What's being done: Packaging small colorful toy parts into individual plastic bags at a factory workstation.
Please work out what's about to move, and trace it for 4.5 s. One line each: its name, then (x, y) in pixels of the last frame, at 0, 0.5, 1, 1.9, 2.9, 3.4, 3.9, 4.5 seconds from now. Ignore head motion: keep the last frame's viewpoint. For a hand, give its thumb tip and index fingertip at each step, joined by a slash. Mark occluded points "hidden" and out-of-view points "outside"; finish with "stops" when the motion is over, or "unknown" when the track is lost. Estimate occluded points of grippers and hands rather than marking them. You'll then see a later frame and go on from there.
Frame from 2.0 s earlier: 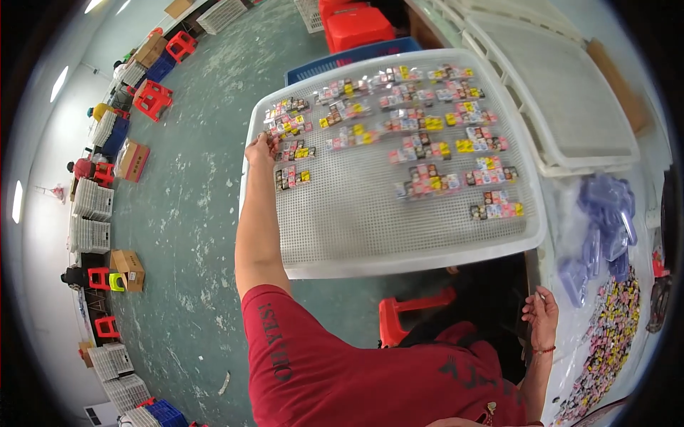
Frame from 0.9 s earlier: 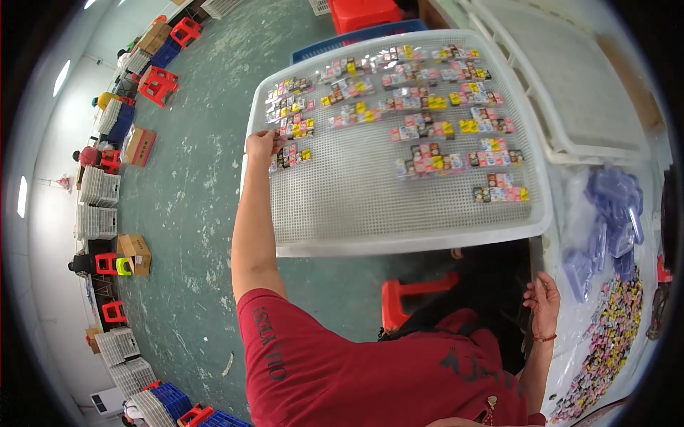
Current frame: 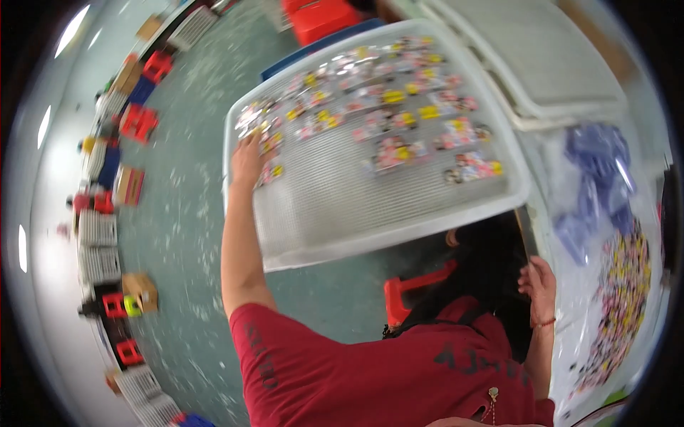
small pale blue toy block: hidden hidden (596, 291) (596, 291) (595, 293) (594, 294) (592, 299) (590, 304)
left hand: (269, 155)/(256, 135) (521, 163)/(534, 144) (563, 245)/(568, 237) (589, 215)/(589, 212) (583, 267)/(592, 263) (582, 283)/(589, 279) (577, 287)/(584, 283) (579, 300)/(589, 299)
right hand: (530, 265)/(529, 255) (510, 286)/(506, 279) (528, 314)/(527, 305) (528, 312)/(527, 305) (590, 277)/(593, 273) (586, 284)/(589, 279) (590, 283)/(594, 279) (588, 301)/(594, 297)

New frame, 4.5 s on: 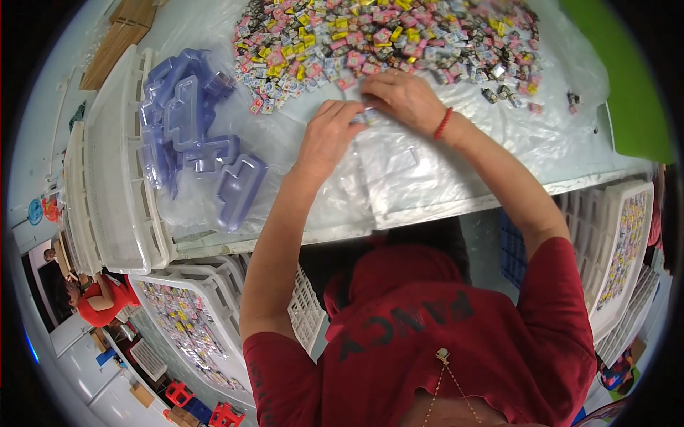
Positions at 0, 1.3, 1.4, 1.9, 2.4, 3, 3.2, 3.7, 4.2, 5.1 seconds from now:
single clear blister tray: hidden (377, 184) (378, 182) (376, 181) (365, 183) (377, 167) stops
small pink toy block: hidden hidden hidden hidden (362, 183) (370, 168) stops
small pale blue toy block: (360, 117) (365, 184) (365, 184) (365, 184) hidden hidden hidden (353, 181) (353, 181) hidden
small black toy block: (470, 130) (470, 130) (470, 130) (470, 130) (470, 130) (470, 130) (470, 130) (454, 131) (451, 138) (445, 155)
left hand: (361, 127)/(360, 109) (366, 186)/(362, 174) (365, 185)/(361, 173) (363, 191)/(360, 179) (361, 201)/(354, 165) (365, 206)/(355, 164) (407, 179)/(409, 147) (442, 151)/(454, 137) (430, 142)/(437, 124) (439, 168)/(437, 130)
right hand: (371, 101)/(366, 88) (387, 177)/(382, 164) (388, 176)/(383, 163) (388, 175)/(383, 165) (375, 182)/(369, 174) (393, 188)/(392, 167) (478, 119)/(480, 103) (497, 100)/(499, 87) (482, 80)/(485, 67) (443, 167)/(428, 152)

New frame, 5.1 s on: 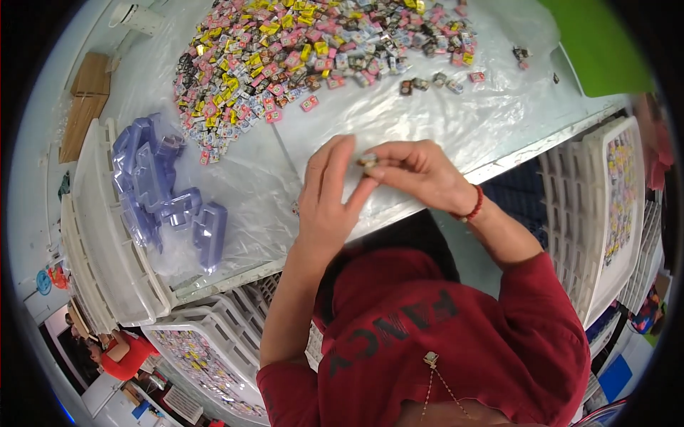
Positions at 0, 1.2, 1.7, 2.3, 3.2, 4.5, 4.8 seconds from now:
small black toy block: (368, 162) (303, 206) (307, 207) hidden hidden hidden (317, 185)
small black toy block: (421, 83) (424, 86) (426, 87) (332, 167) hidden hidden (325, 178)
left hand: (371, 175)/(350, 141) (306, 213)/(295, 201) (312, 209)/(301, 201) (334, 185)/(324, 181) (348, 185)/(320, 159) (333, 206)/(320, 174) (326, 202)/(311, 169)
right hand: (375, 173)/(359, 161) (430, 93)/(420, 81) (433, 90)/(426, 76) (338, 170)/(335, 159) (347, 164)/(342, 152) (403, 88)/(402, 73) (443, 87)/(437, 71)

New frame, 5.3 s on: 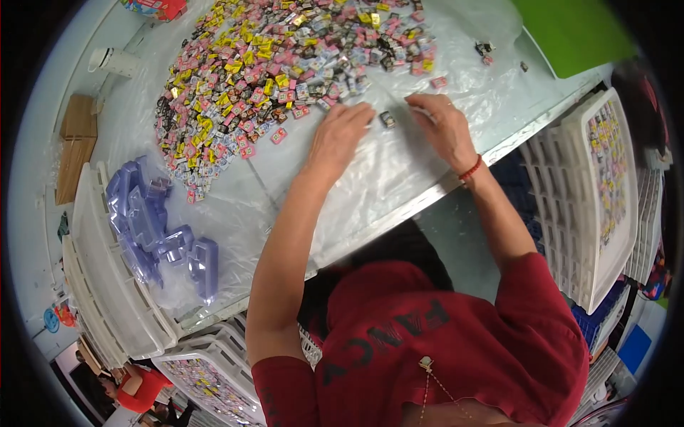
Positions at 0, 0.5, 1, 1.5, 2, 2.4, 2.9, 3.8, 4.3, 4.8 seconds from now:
single clear blister tray: (295, 217) (291, 221) (291, 221) (291, 221) (306, 210) (309, 212) stops
small black toy block with orange print: (369, 120) (287, 125) (252, 209) (308, 209) hidden hidden hidden hidden hidden hidden
small black toy block: (388, 120) (386, 122) (364, 140) (318, 196) (312, 196) (314, 204) stops
left hand: (365, 131)/(370, 115) (297, 136)/(287, 125) (256, 215)/(246, 208) (308, 216)/(298, 207) (323, 206)/(314, 198) (320, 211)/(314, 207) (318, 211)/(312, 208) (316, 207)/(309, 204) (319, 209)/(315, 199) (316, 218)/(315, 202)
right hand: (415, 114)/(410, 97) (399, 126)/(386, 110) (377, 134)/(369, 121) (338, 189)/(327, 176) (332, 197)/(327, 190) (333, 203)/(326, 197) (336, 205)/(327, 198) unknown

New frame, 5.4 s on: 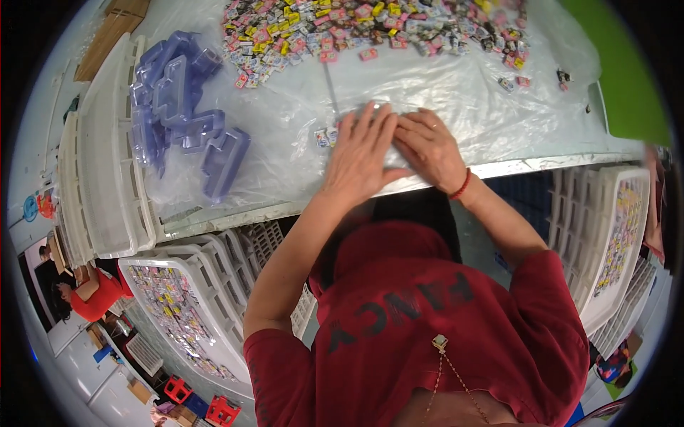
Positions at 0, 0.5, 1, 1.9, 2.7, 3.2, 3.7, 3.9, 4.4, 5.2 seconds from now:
small pale blue and yellow toy block: (333, 135) (334, 135) (335, 136) (343, 146) (349, 112) (352, 117) (334, 121) (334, 128) (350, 141) (396, 115)
left hand: (401, 168)/(392, 118) (342, 151)/(332, 120) (339, 146)/(331, 125) (322, 143)/(334, 133) (333, 114)/(335, 111) (327, 115)/(335, 112) (315, 128)/(321, 128) (315, 138)/(318, 139) (341, 157)/(341, 144) (347, 153)/(344, 127)
right hand: (399, 142)/(393, 129) (371, 145)/(362, 124) (367, 148)/(357, 131) (357, 144)/(344, 141) (365, 107)/(354, 113) (366, 116)/(360, 119) (349, 121)/(344, 116) (348, 130)/(341, 119) (374, 161)/(362, 139) (400, 126)/(401, 108)

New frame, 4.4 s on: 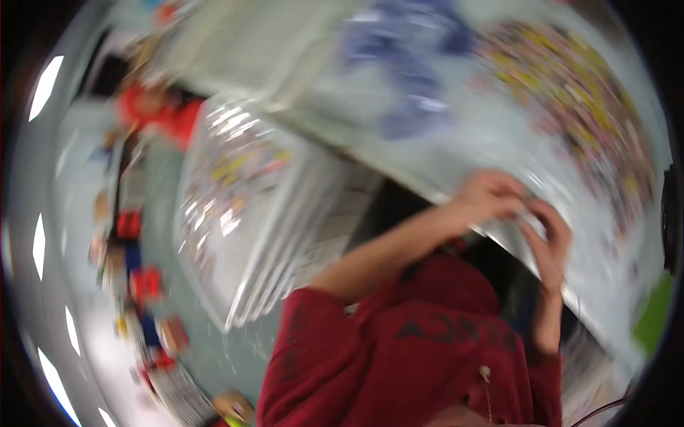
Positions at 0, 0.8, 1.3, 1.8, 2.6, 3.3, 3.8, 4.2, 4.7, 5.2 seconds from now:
single clear blister tray: hidden (525, 198) (516, 191) (509, 185) (515, 191) (526, 194) (519, 190) (521, 191) (525, 196) (525, 196)
small pale blue and yellow toy block: (527, 197) (548, 208) (525, 195) hidden hidden hidden (509, 180) (488, 150) hidden hidden
left hand: (517, 201)/(520, 193) (503, 199)/(520, 183) (499, 206)/(516, 165) (495, 201)/(514, 169) (494, 198)/(515, 174) (504, 191)/(518, 179) (505, 187)/(518, 169) (484, 156)/(495, 144) (485, 163)/(490, 150) (486, 167)/(492, 152)
right hand: (526, 223)/(532, 203) (544, 217)/(554, 206) (524, 206)/(534, 194) (509, 192)/(516, 185) (513, 203)/(525, 187) (545, 213)/(553, 200) (515, 200)/(521, 189) (526, 202)/(534, 192) (577, 149)/(579, 147) (565, 106)/(567, 101)

